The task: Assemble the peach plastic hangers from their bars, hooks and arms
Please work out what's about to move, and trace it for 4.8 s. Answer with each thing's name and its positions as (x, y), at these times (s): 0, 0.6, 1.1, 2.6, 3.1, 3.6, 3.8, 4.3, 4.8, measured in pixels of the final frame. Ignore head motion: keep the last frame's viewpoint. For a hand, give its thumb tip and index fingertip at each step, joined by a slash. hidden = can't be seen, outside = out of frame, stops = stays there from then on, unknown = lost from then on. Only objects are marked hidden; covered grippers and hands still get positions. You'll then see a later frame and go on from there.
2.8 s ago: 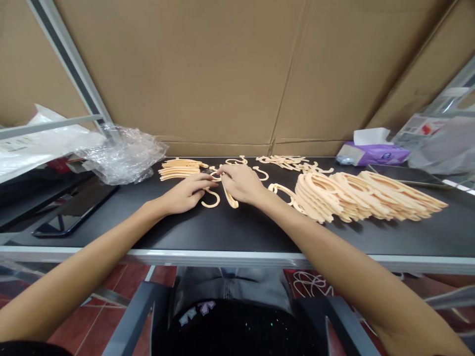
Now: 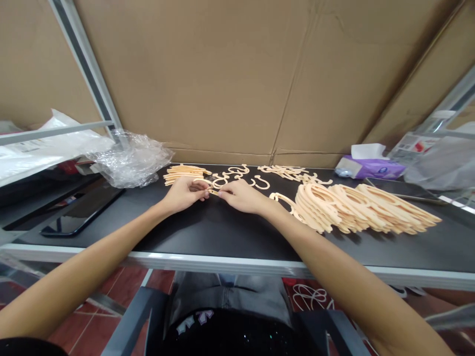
peach plastic hanger hook: (201, 183) (198, 189) (197, 194) (203, 202) (203, 200) (205, 207) (206, 210) (207, 208) (206, 204)
left hand: (211, 194)/(210, 193) (207, 196)/(210, 193) (209, 195)/(210, 193) (206, 193)/(209, 195) (208, 194)/(210, 197) (208, 199)/(210, 203) (209, 201)/(211, 206) (210, 199)/(214, 204) (208, 198)/(212, 202)

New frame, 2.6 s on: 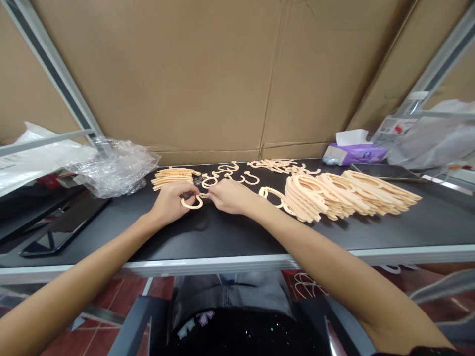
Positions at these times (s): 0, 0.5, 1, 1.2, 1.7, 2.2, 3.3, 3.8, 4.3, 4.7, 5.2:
peach plastic hanger hook: (192, 205) (192, 203) (195, 209) (196, 212) (197, 211) (195, 206) (197, 206) (199, 207) (195, 201) (188, 185) (194, 161)
curved peach hanger arm: (206, 196) (206, 198) (206, 200) (206, 201) (208, 200) (208, 200) (205, 202) (206, 201) (208, 200) (224, 204) (210, 195)
left hand: (195, 196)/(198, 197) (196, 196)/(200, 199) (197, 201)/(200, 205) (198, 203)/(201, 208) (199, 201)/(204, 206) (197, 200)/(202, 204) (193, 202)/(202, 206) (194, 203)/(202, 207) (200, 200)/(202, 203) (202, 200)/(199, 193) (197, 187)/(192, 183)
right hand: (209, 195)/(213, 199) (210, 196)/(214, 200) (210, 198)/(215, 202) (213, 199)/(215, 204) (214, 198)/(217, 202) (212, 198)/(217, 203) (213, 201)/(214, 204) (214, 201)/(213, 205) (211, 198)/(214, 204) (208, 196)/(217, 206) (202, 202)/(206, 199)

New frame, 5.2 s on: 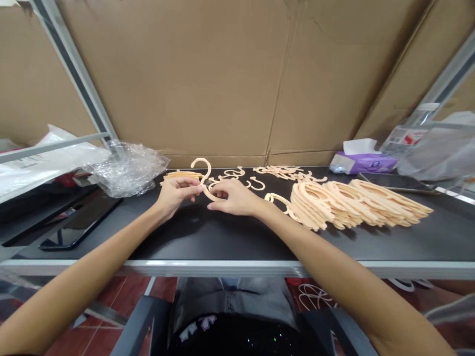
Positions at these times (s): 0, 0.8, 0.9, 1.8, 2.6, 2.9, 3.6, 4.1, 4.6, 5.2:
peach plastic hanger hook: (203, 165) (201, 171) (210, 173) (203, 197) (205, 200) (204, 199) (204, 198) (203, 198) (204, 197) (199, 180)
curved peach hanger arm: (217, 199) (213, 194) (215, 197) (193, 213) (186, 213) (186, 213) (186, 213) (186, 213) (195, 212) (192, 200)
curved peach hanger arm: hidden hidden hidden hidden (183, 189) (183, 189) (184, 189) (195, 190) (212, 196) (215, 188)
left hand: (205, 190)/(200, 186) (208, 193)/(213, 192) (213, 198)/(215, 195) (197, 192)/(194, 202) (162, 192)/(165, 190) (165, 194)/(166, 196) (163, 194)/(168, 193) (189, 188)/(189, 188) (208, 203)/(203, 198) (204, 197)/(199, 199)
right hand: (209, 205)/(213, 202) (202, 205)/(205, 205) (203, 209)/(200, 207) (212, 194)/(213, 199) (210, 203)/(202, 208) (211, 201)/(203, 206) (212, 201)/(204, 205) (210, 188)/(205, 186) (212, 198)/(214, 204) (214, 188)/(209, 190)

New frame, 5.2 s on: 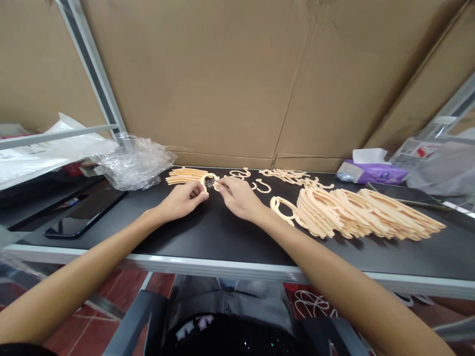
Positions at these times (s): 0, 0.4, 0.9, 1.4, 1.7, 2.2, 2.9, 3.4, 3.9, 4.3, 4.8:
peach plastic hanger hook: (206, 178) (210, 177) (210, 176) (203, 188) (206, 186) (208, 197) (206, 209) (205, 212) (206, 214) (206, 215) (207, 219)
curved peach hanger arm: (197, 198) (200, 198) (203, 197) hidden hidden hidden (184, 195) stops
curved peach hanger arm: (221, 187) (214, 194) (216, 195) (214, 199) (216, 197) (219, 199) (216, 202) stops
left hand: (210, 195)/(204, 197) (208, 191)/(206, 184) (209, 200)/(211, 196) (209, 197)/(209, 195) (207, 197)/(209, 196) (206, 199)/(209, 199) (205, 203)/(210, 204) (202, 202)/(201, 210) stops
right hand: (220, 187)/(215, 189) (217, 194)/(213, 201) (218, 194)/(213, 199) (216, 198)/(211, 203) (219, 197)/(216, 202) (219, 199)/(220, 206) (218, 202)/(222, 208) (216, 202)/(222, 207) (216, 202)/(221, 206) (217, 201)/(221, 206) (221, 203)/(219, 206)

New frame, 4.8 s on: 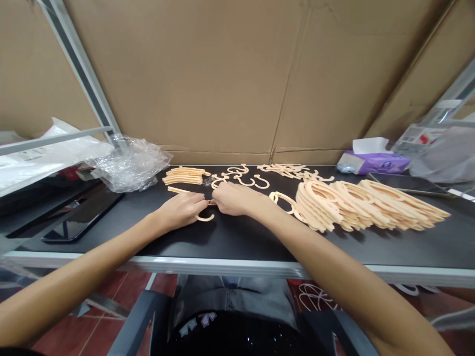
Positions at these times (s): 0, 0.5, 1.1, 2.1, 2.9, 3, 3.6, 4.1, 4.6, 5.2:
peach plastic hanger hook: (205, 218) (202, 216) (210, 200) (210, 169) (215, 186) (216, 187) (215, 188) stops
curved peach hanger arm: (181, 192) (180, 191) (185, 197) (200, 193) (202, 203) (201, 204) (202, 206) (200, 205) (191, 208) (191, 208)
curved peach hanger arm: (212, 202) (209, 202) (220, 199) (218, 192) (238, 209) (240, 210) (240, 211) (225, 204) (236, 205) (236, 205)
left hand: (200, 204)/(200, 211) (200, 202)/(198, 211) (204, 200)/(207, 201) (202, 192)/(206, 191) (200, 193)/(203, 193) (198, 190)/(201, 189) (199, 197)/(196, 204) (200, 197)/(196, 204) (205, 246)/(209, 225) (205, 244)/(206, 221)
right hand: (218, 201)/(216, 205) (218, 202)/(212, 203) (218, 197)/(220, 201) (218, 192)/(224, 197) (226, 177)/(231, 186) (231, 169)/(236, 178) (221, 207)/(227, 206) (221, 202)/(225, 205) (238, 245)/(235, 224) (239, 243)/(241, 221)

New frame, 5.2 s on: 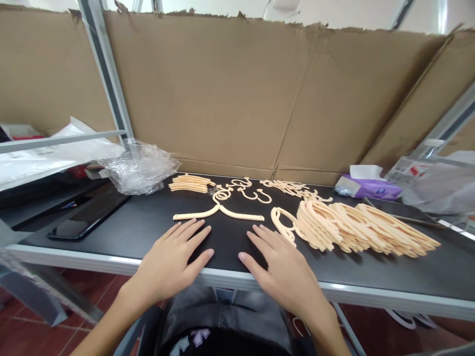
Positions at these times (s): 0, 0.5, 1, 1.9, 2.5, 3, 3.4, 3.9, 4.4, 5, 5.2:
peach plastic hanger hook: (217, 196) (217, 196) (217, 196) (217, 196) (217, 196) (217, 196) (217, 196) (217, 196) (217, 196) (217, 195) (211, 188)
curved peach hanger arm: (197, 215) (197, 215) (197, 215) (197, 215) (197, 215) (197, 215) (197, 215) (197, 215) (197, 215) (192, 214) (186, 213)
small peach plastic hanger piece: hidden hidden hidden hidden hidden hidden hidden (264, 185) (261, 169) (260, 188) (256, 185)
right hand: (243, 254)/(245, 233) (243, 254)/(245, 233) (247, 246)/(246, 236) (266, 197)/(263, 201) (263, 196)/(261, 200) (276, 200)/(272, 200) (273, 191)/(270, 188) (265, 187)/(262, 186) (263, 165)/(257, 166) (260, 178)/(252, 182) (257, 178)/(249, 180)

